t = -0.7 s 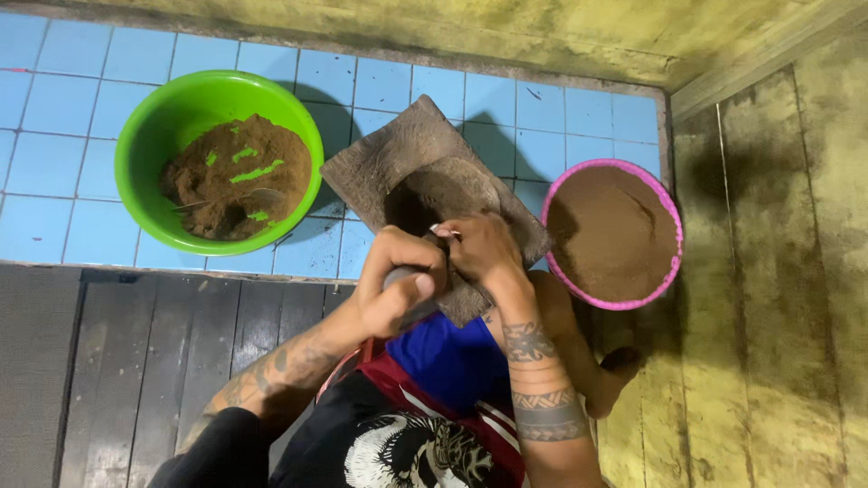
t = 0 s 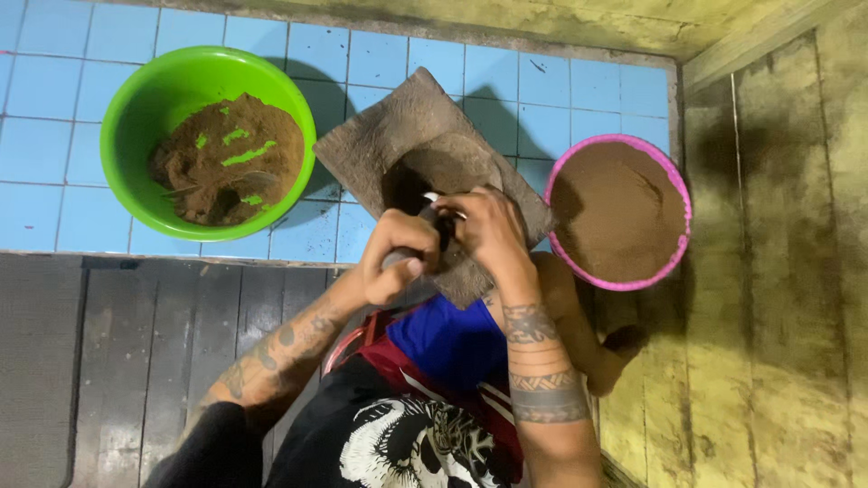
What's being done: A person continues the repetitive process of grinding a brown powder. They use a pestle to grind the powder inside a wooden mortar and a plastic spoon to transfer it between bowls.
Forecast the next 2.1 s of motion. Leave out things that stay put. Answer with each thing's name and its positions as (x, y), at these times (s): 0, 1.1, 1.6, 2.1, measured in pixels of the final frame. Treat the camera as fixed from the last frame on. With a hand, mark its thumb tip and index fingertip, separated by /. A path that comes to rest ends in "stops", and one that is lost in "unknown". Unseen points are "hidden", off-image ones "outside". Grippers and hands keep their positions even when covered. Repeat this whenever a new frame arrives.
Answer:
white plastic spoon: (443, 205) (449, 213) (445, 194) (458, 187)
left hand: (429, 272)/(418, 278) (421, 265)/(416, 286) (425, 266)/(425, 274) (407, 276)/(410, 283)
right hand: (454, 214)/(435, 205) (447, 210)/(440, 215) (450, 211)/(434, 201) (466, 206)/(441, 187)

